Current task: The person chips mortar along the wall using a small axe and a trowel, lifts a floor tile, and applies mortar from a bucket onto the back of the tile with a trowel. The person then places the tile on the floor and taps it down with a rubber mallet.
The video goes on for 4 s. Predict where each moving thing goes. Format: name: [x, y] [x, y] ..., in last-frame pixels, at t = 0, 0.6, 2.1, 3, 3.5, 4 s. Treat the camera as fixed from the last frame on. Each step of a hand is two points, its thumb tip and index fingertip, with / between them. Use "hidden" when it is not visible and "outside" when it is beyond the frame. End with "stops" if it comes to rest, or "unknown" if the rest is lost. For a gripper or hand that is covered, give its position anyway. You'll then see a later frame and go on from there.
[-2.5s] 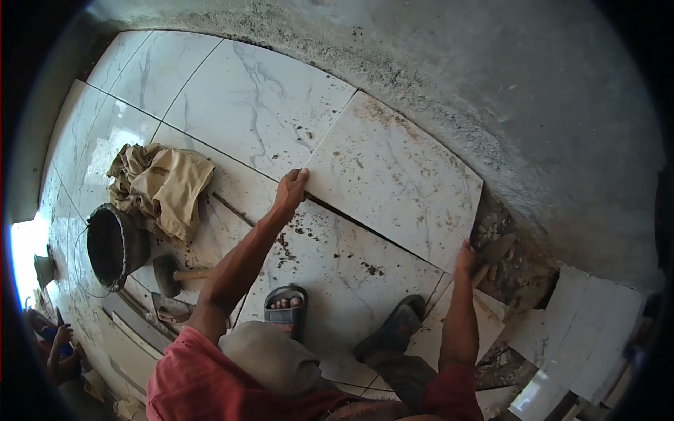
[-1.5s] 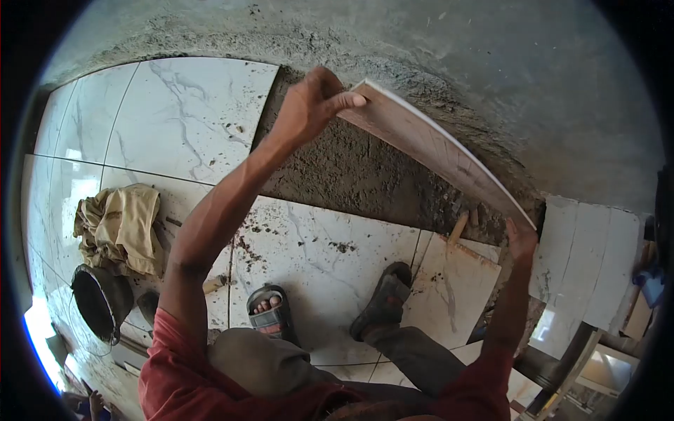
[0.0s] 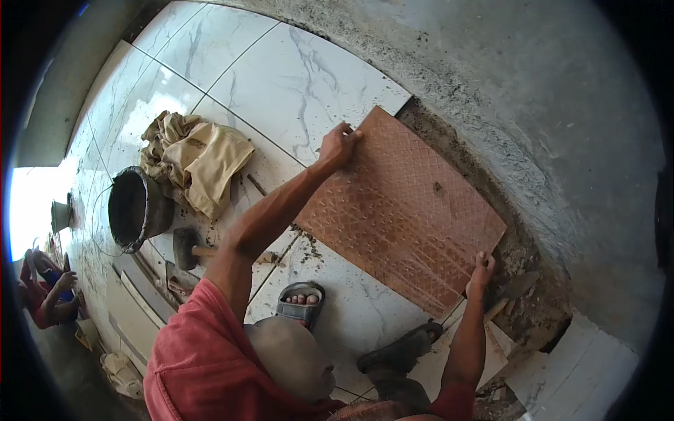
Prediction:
large white marble-look tile with terracotta back: [398, 210] [404, 219] stops
black mortar bucket: [138, 208] [138, 208] [137, 200] [202, 224] stops
left hand: [360, 134]/[351, 136] [391, 138]/[389, 131] [121, 232]/[130, 225] [175, 259]/[177, 257] [177, 253]/[160, 245] [161, 256]/[155, 248]
right hand: [482, 252]/[486, 253] [479, 253]/[481, 254] [271, 244]/[271, 239] [473, 290]/[471, 281] [489, 312]/[498, 318] [497, 313]/[506, 315]

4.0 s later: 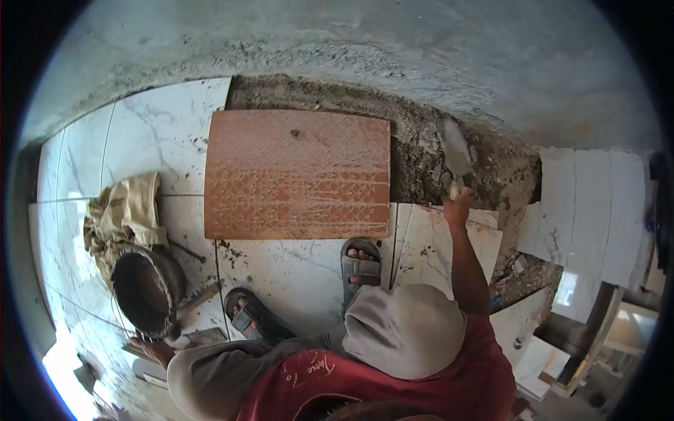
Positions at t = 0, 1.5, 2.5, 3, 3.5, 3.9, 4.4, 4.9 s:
black mortar bucket: [146, 289] [132, 305] [125, 320] [126, 322] [124, 325] [127, 319] [115, 288] [200, 194]
wooden-handled pointed trowel: [456, 158] [125, 259] [144, 317] [123, 272] [154, 287] [154, 300] [134, 202] [377, 140]
left hand: [141, 335]/[137, 334] [131, 338]/[134, 320] [133, 340]/[135, 321] [136, 340]/[138, 322] [136, 334]/[137, 323] [154, 333]/[138, 323] [134, 298]/[118, 276] [182, 212]/[176, 166]
right hand: [445, 196]/[456, 193] [139, 271]/[133, 250] [150, 322]/[147, 314] [126, 276]/[122, 267] [159, 298]/[160, 285] [160, 298]/[155, 291] [147, 234]/[133, 208] [409, 204]/[417, 164]

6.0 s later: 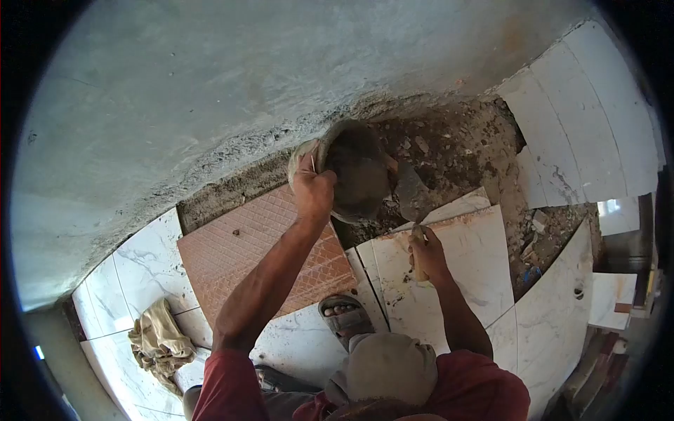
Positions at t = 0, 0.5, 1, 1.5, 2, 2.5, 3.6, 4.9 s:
black mortar bucket: [345, 172] [348, 175] [353, 176] [343, 187] [247, 258] [194, 304] [194, 301] [173, 319]
wooden-handled pointed trowel: [412, 205] [410, 200] [409, 200] [402, 195] [295, 223] [244, 278] [238, 305] [277, 251]
left hand: [331, 176]/[327, 146] [338, 180]/[334, 147] [343, 183]/[341, 148] [315, 190]/[314, 159] [223, 263]/[222, 229] [173, 307]/[170, 282] [174, 309]/[170, 283] [161, 335]/[149, 312]
right hand: [410, 238]/[414, 229] [409, 237]/[411, 226] [406, 239]/[411, 227] [413, 238]/[421, 214] [314, 245]/[309, 224] [257, 285]/[254, 274] [252, 307]/[253, 300] [308, 284]/[305, 264]

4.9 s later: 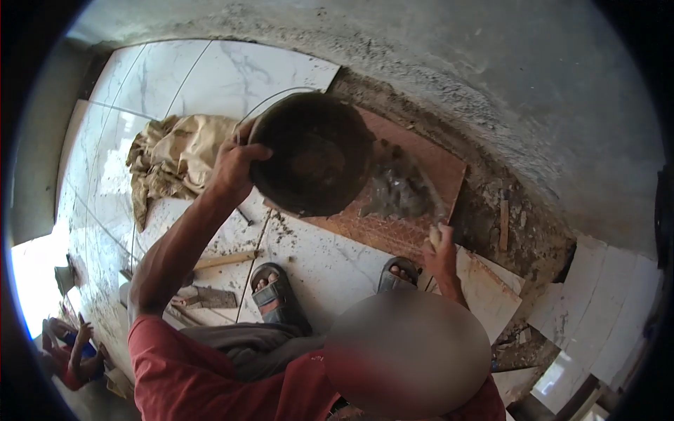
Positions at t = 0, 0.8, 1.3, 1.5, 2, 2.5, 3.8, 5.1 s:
black mortar bucket: [311, 155] [337, 160] [338, 162] [333, 160] [331, 163] [328, 161] [223, 168] [178, 215]
wooden-handled pointed trowel: [427, 195] [367, 149] [368, 164] [366, 166] [369, 182] [361, 186] [372, 178] [432, 183]
left hand: [269, 155]/[278, 119] [310, 149]/[321, 123] [310, 149]/[322, 120] [304, 146]/[317, 117] [301, 145]/[316, 116] [297, 141]/[314, 114] [176, 185]/[178, 155] [125, 244]/[146, 228]
right hand: [427, 240]/[438, 224] [386, 178]/[386, 167] [388, 195]/[389, 189] [392, 199]/[389, 194] [391, 198]/[391, 187] [385, 209]/[388, 202] [389, 225]/[387, 201] [439, 225]/[452, 203]

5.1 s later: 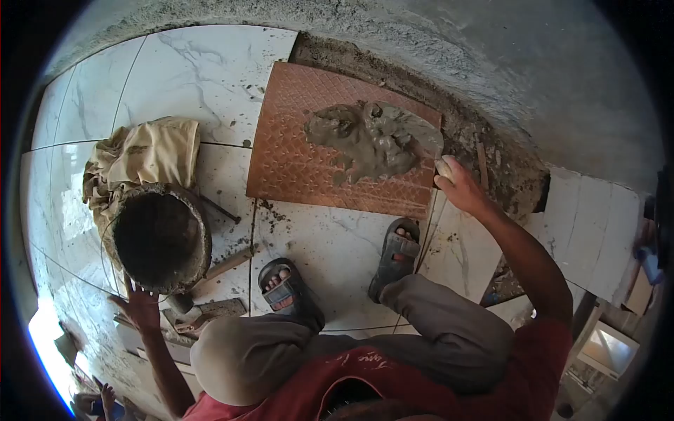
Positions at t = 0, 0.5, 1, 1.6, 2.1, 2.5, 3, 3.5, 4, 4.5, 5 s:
wooden-handled pointed trowel: [423, 139] [407, 151] [421, 152] [384, 140] [392, 152] [362, 132] [411, 144] [385, 172] [394, 174] [340, 130] [346, 143]
left hand: [113, 294]/[128, 267] [236, 264]/[253, 272] [249, 199]/[241, 187] stops
right hand: [439, 179]/[446, 155] [413, 172]/[412, 177] [424, 167]/[423, 174] [393, 165]/[403, 163] [398, 168]/[392, 174] [374, 157]/[379, 158] [417, 158]/[422, 162] [401, 197]/[390, 203] [402, 199]/[393, 209] [334, 150]/[343, 153] [349, 163]/[348, 173]

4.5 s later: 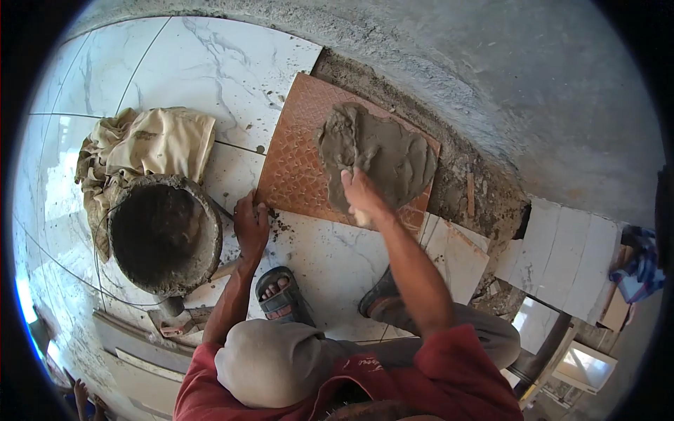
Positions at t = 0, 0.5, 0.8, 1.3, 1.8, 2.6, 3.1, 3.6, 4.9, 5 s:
wooden-handled pointed trowel: [355, 149] [359, 163] [340, 139] [328, 130] [348, 145] [333, 159] [346, 175] [315, 183] [353, 181] [353, 183]
right hand: [348, 168]/[353, 172] [361, 182]/[356, 191] [353, 158]/[351, 167] [341, 148]/[337, 158] [364, 163]/[371, 166] [348, 183]/[350, 183] [363, 195]/[358, 203] [345, 194]/[347, 193] [383, 192]/[384, 184] [389, 194]/[390, 194]

